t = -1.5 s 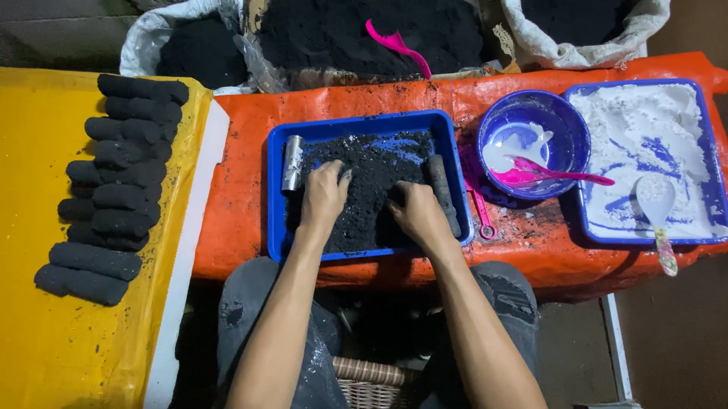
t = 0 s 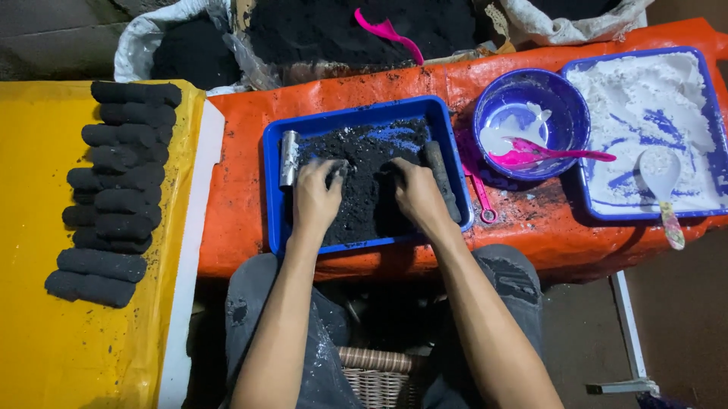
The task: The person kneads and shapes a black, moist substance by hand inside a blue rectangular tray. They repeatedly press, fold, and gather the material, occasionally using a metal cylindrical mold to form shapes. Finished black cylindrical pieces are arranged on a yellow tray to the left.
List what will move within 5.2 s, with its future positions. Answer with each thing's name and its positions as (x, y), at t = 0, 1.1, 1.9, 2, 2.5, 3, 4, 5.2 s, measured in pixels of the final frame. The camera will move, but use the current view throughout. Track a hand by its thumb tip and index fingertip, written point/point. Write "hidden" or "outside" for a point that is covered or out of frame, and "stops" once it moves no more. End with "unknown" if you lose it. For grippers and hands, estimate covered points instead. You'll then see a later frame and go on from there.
moist black charcoal mixture: (366, 187) (355, 184) (352, 186) (352, 185) (354, 186) (353, 186) (352, 183) (359, 183)
left hand: (339, 177)/(337, 163) (336, 227)/(323, 216) (331, 214)/(331, 198) (337, 209)/(336, 192) (329, 203)/(320, 176) (330, 216)/(317, 188) (345, 218)/(345, 205) (347, 201)/(339, 181)
right hand: (392, 181)/(385, 162) (364, 219)/(363, 202) (375, 184)/(376, 169) (374, 181)/(373, 174) (379, 195)/(380, 167) (378, 199)/(384, 181) (368, 184)/(373, 198) (374, 210)/(368, 184)

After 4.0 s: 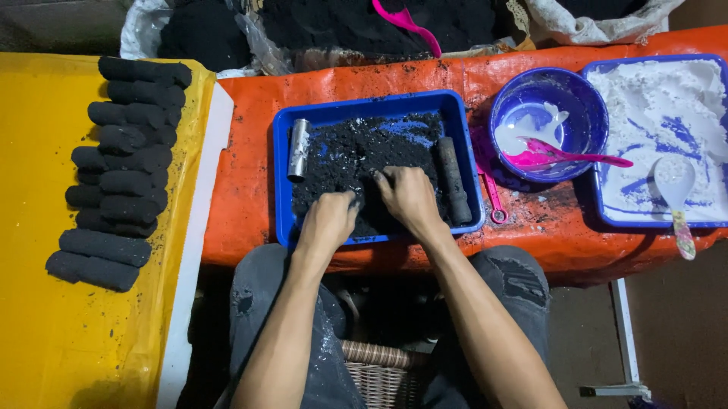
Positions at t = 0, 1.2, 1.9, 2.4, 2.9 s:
left hand: (355, 211)/(356, 198) (359, 194)/(352, 174) (355, 188)/(354, 169) (354, 190)/(351, 167) (356, 186)/(347, 159)
right hand: (382, 178)/(386, 192) (386, 205)/(380, 177) (383, 179)/(387, 187) (401, 188)/(408, 154) (394, 198)/(408, 170)

